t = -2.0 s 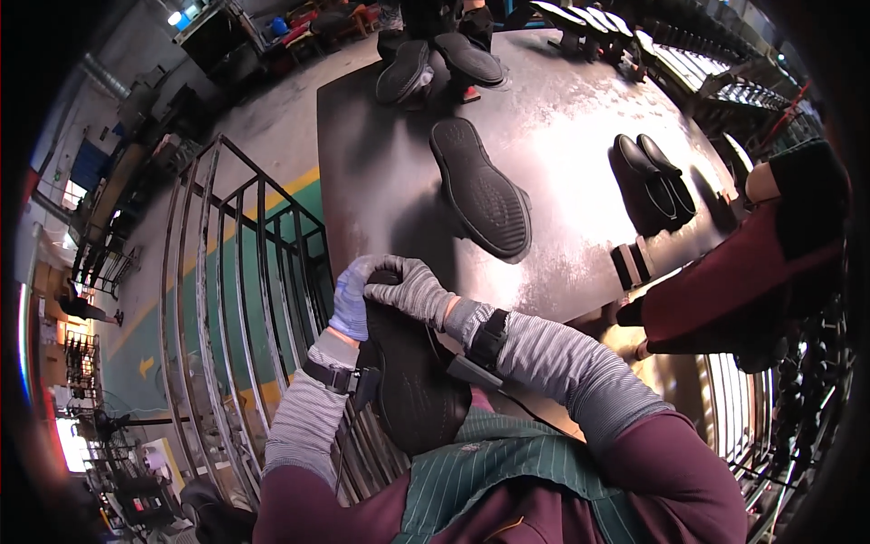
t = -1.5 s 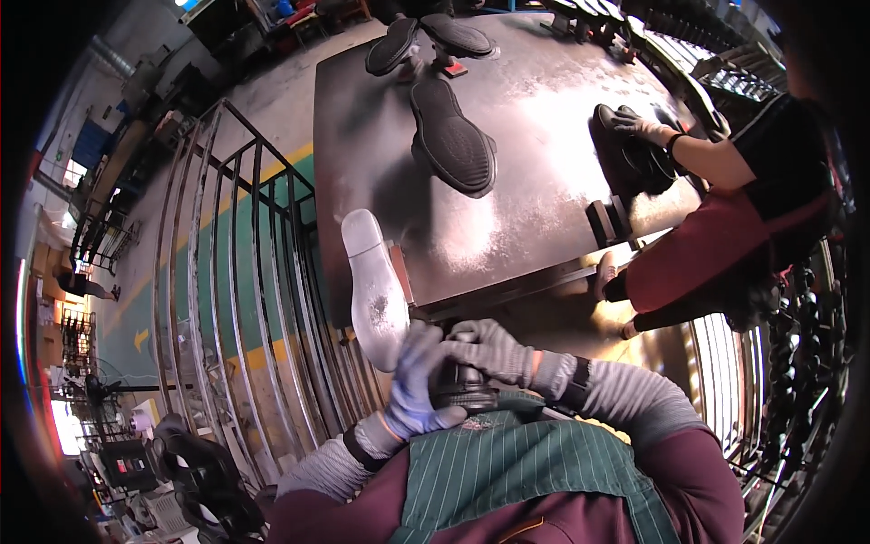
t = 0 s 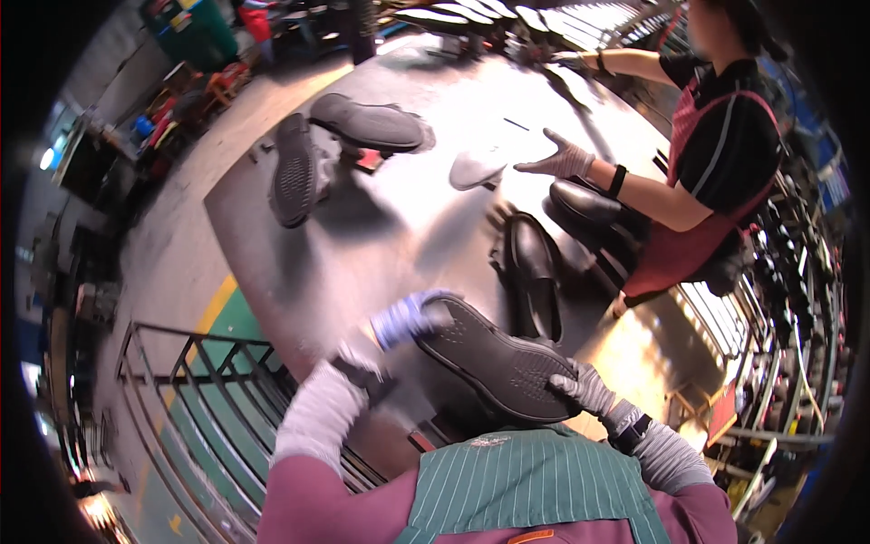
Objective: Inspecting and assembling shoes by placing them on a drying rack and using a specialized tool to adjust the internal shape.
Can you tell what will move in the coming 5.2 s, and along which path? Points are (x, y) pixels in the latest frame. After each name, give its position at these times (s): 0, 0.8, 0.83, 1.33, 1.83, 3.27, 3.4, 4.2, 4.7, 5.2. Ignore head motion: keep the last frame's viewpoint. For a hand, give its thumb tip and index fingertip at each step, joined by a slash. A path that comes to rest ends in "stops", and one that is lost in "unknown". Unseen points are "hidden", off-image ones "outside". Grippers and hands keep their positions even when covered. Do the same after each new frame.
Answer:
black leather loafer: (533, 275) (533, 275) (533, 275) (533, 275) (533, 275) (533, 275) (533, 275) (435, 422) outside hidden
black leather loafer: (492, 360) (432, 468) (433, 469) (436, 464) (482, 512) (508, 307) (508, 302) (399, 475) outside hidden
white shoe last: hidden hidden hidden hidden (408, 438) (414, 294) (441, 251) hidden hidden hidden
left hand: (442, 294)/(452, 279) (376, 390)/(361, 386) (380, 395)/(365, 391) (357, 394)/(380, 385) (410, 458)/(430, 437) (408, 338)/(402, 317) (450, 246)/(448, 233) (461, 470)/(436, 465) outside (312, 337)/(275, 323)
right hand: (551, 379)/(547, 363) (487, 493)/(470, 483) (490, 492)/(476, 482) (375, 421)/(365, 409) (423, 474)/(409, 459) (532, 377)/(542, 368) (532, 374)/(542, 366) (565, 343)/(549, 328) (499, 368)/(478, 360) (482, 298)/(482, 275)

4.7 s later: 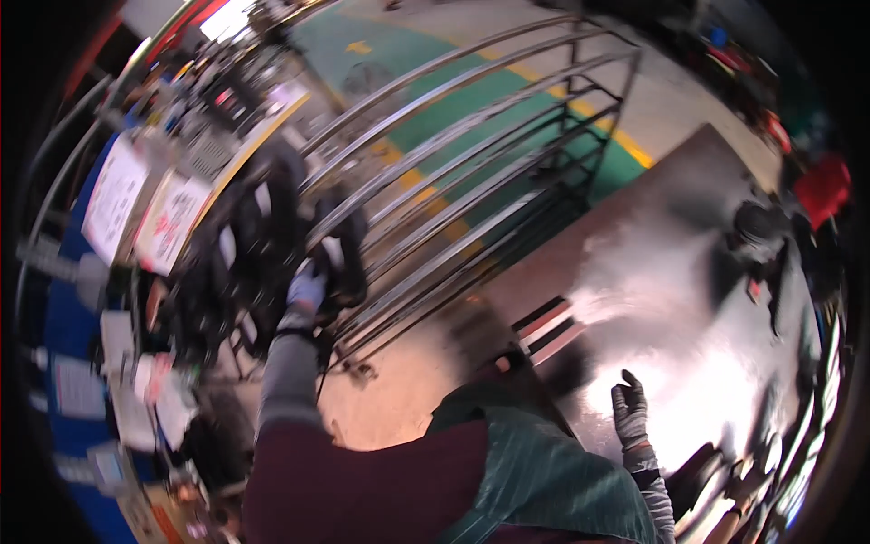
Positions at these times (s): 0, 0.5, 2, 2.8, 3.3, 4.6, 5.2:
black leather loafer: (754, 228) (754, 228) (592, 293) (562, 336) (555, 353) (548, 335) (553, 333)
black leather loafer: (784, 286) (784, 286) (690, 357) stops
left hand: (314, 281)/(306, 268) (652, 222)/(660, 189) (549, 306)/(550, 313) (614, 261)/(618, 275) (618, 264)/(624, 280) (578, 291)/(576, 289) (585, 309)/(585, 294)
right hand: (611, 391)/(620, 372) (670, 377)/(680, 378) (662, 386)/(649, 390) (599, 281)/(607, 270) (599, 282)/(617, 269) (589, 318)/(600, 321) (595, 317)/(599, 324)

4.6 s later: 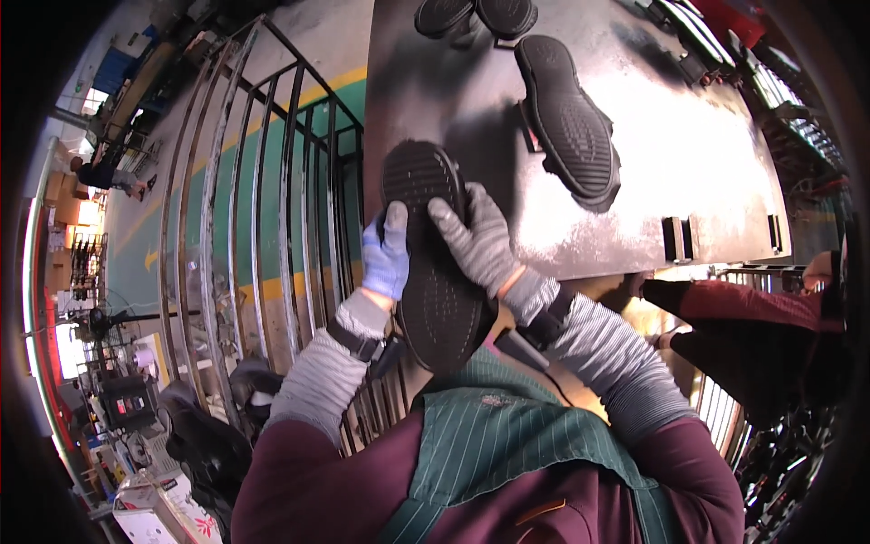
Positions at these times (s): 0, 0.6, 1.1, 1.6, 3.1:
black leather loafer: (435, 258) (440, 251) (461, 237) (461, 237) (452, 264)
flat wooden stick tool: hidden hidden hidden (357, 309) (452, 119)
left hand: (403, 204)/(411, 203) (423, 208)/(420, 196) (349, 302)/(355, 303) (360, 305)/(365, 308) (421, 153)/(452, 162)
right hand: (435, 209)/(456, 195) (440, 202)/(460, 198) (578, 323)/(579, 308) (615, 379)/(618, 367) (444, 69)/(439, 80)

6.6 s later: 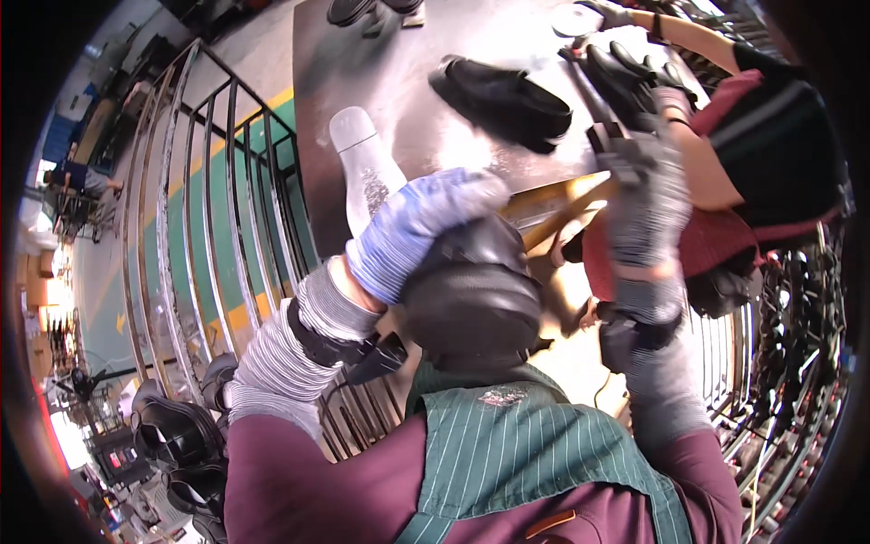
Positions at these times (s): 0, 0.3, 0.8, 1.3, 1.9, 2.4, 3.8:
black leather loafer: (500, 102) (500, 102) (500, 102) (500, 102) (500, 102) (451, 137) (336, 460)
black leather loafer: (469, 292) (462, 159) (456, 128) (456, 123) (572, 50) (514, 95) (325, 418)
white shoe last: (367, 170) (367, 170) (367, 170) (354, 90) outside outside outside
flat wooden stick tool: (564, 218) (674, 297) hidden hidden hidden hidden hidden
left hand: (478, 212)/(485, 210) (535, 203)/(533, 192) (356, 238)/(334, 216) (360, 150)/(357, 141) (513, 35)/(499, 22) (462, 203)/(456, 178) (349, 439)/(334, 443)
right hand: (624, 149)/(620, 128) (750, 244)/(744, 223) (614, 108)/(610, 94) (505, 209)/(505, 177) (687, 140)/(692, 175) (531, 187)/(532, 170) (522, 189)/(500, 173)

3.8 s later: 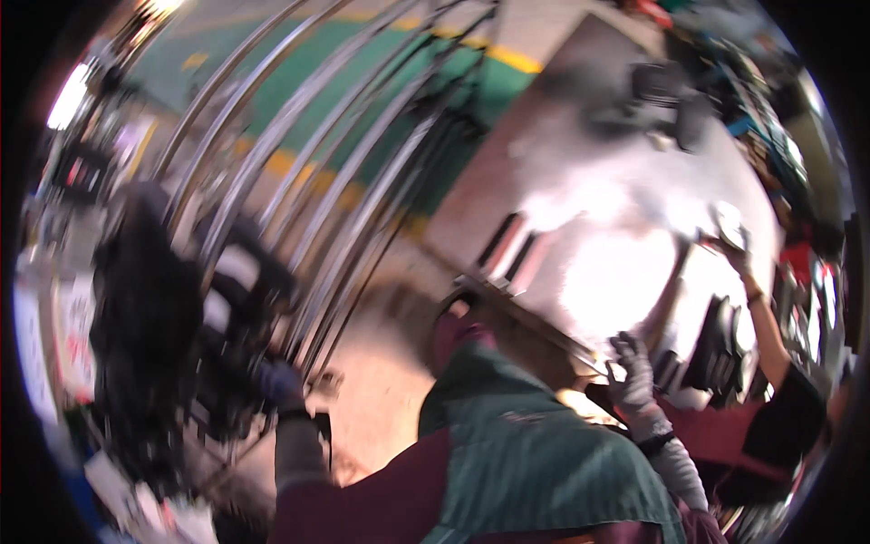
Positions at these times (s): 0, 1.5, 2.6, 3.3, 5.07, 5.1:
black leather loafer: (655, 88) (594, 144) (551, 284) (554, 442) (657, 297) (657, 297)
black leather loafer: (691, 120) (676, 180) (665, 207) (665, 207) (587, 208) (575, 201)
left hand: (260, 379)/(244, 369) (535, 161)/(527, 167) (561, 169)/(568, 184) (539, 431)/(559, 368) (573, 123)/(569, 123) (570, 117)/(565, 118)
right hand: (601, 360)/(604, 337) (649, 216)/(626, 219) (548, 188)/(548, 175) (554, 415)/(557, 407) (579, 271)/(571, 265) (562, 266)/(555, 261)

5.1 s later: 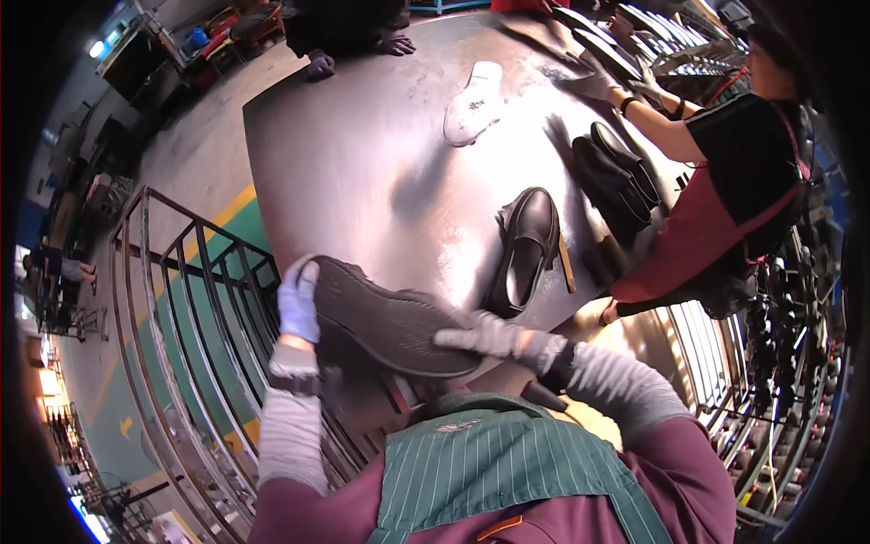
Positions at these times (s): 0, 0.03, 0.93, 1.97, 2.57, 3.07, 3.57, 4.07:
black leather loafer: (525, 249) (525, 249) (525, 249) (525, 249) (525, 249) (520, 280) (398, 480) hidden
black leather loafer: (391, 322) (380, 330) (410, 426) (495, 296) (490, 283) (474, 298) (404, 519) hidden
white shoe last: hidden hidden hidden (416, 423) (398, 232) (413, 193) stops
left hand: (318, 268)/(320, 261) (311, 268)/(314, 261) (350, 325)/(369, 320) (428, 447)/(399, 432) (384, 263)/(371, 244) (506, 321)/(491, 303) (426, 498)/(411, 503) (356, 489)/(341, 498)
right hand: (443, 349)/(443, 329) (431, 361)/(431, 341) (351, 347)/(346, 329) (481, 358)/(490, 342) (511, 349)/(510, 336) (546, 341)/(543, 307) (520, 341)/(500, 325) (518, 317)/(496, 294)

